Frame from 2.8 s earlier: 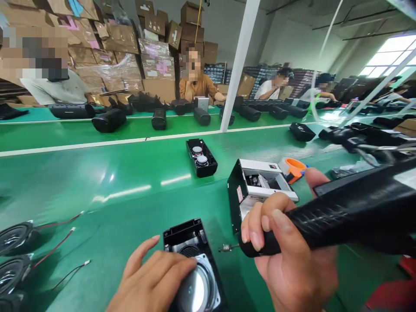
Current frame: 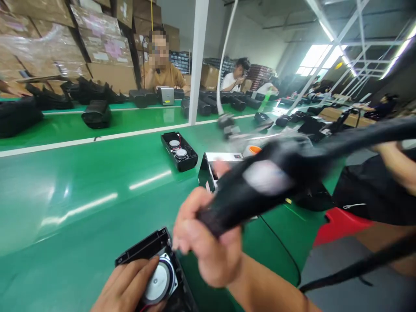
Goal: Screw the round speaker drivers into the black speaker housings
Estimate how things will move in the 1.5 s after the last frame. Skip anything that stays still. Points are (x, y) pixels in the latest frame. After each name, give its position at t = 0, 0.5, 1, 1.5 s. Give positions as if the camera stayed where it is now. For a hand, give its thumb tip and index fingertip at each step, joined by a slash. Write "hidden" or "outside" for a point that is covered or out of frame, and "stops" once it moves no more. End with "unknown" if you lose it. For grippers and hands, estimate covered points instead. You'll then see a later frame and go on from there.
black electric screwdriver: (250, 191) (312, 173) (257, 293) (239, 264)
right hand: (180, 221)/(198, 211) (243, 188)/(266, 161) (222, 298)/(258, 232) (188, 268)/(206, 229)

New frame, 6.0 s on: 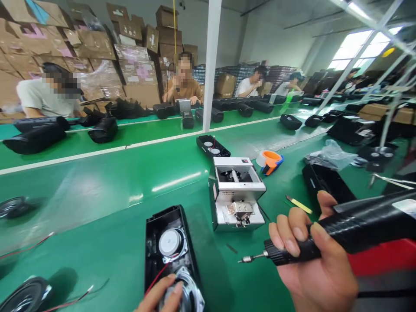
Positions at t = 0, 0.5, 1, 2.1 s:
black electric screwdriver: (344, 230) (353, 202) (274, 198) (232, 199)
right hand: (315, 219)/(322, 195) (270, 191)/(301, 167) (239, 213)/(253, 185) (187, 222)/(199, 196)

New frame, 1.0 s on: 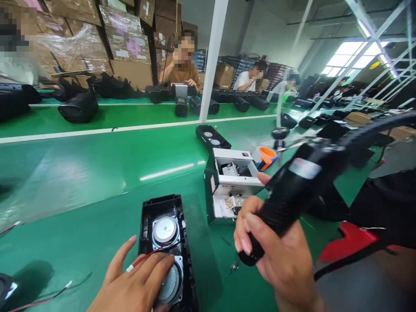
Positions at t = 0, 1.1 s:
black electric screwdriver: (289, 195) (245, 194)
right hand: (249, 209)/(263, 179) (189, 216)/(205, 189)

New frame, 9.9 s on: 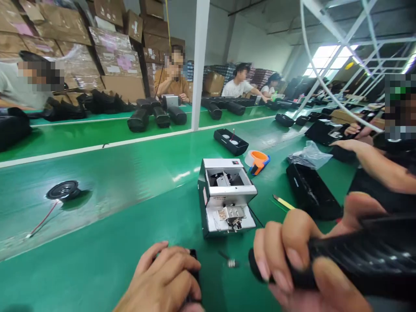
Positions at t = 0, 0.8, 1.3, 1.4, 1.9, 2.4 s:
black electric screwdriver: hidden (329, 190) (309, 221) (308, 282) (251, 245) (239, 224)
black speaker housing: (192, 282) (182, 283) outside outside outside outside
round silver speaker driver: hidden (180, 293) (175, 305) (174, 307) stops
left hand: (204, 299)/(194, 295) (184, 251)/(191, 229) unknown

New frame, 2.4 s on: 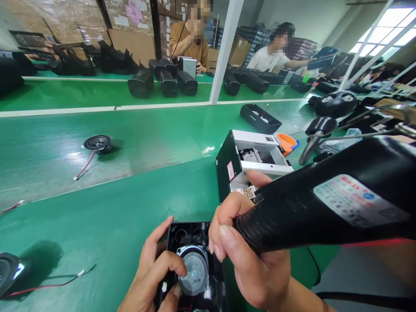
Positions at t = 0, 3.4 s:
black speaker housing: (192, 277) (181, 279)
round silver speaker driver: (193, 271) (178, 256)
left hand: (167, 276)/(174, 224) (153, 261)/(143, 220)

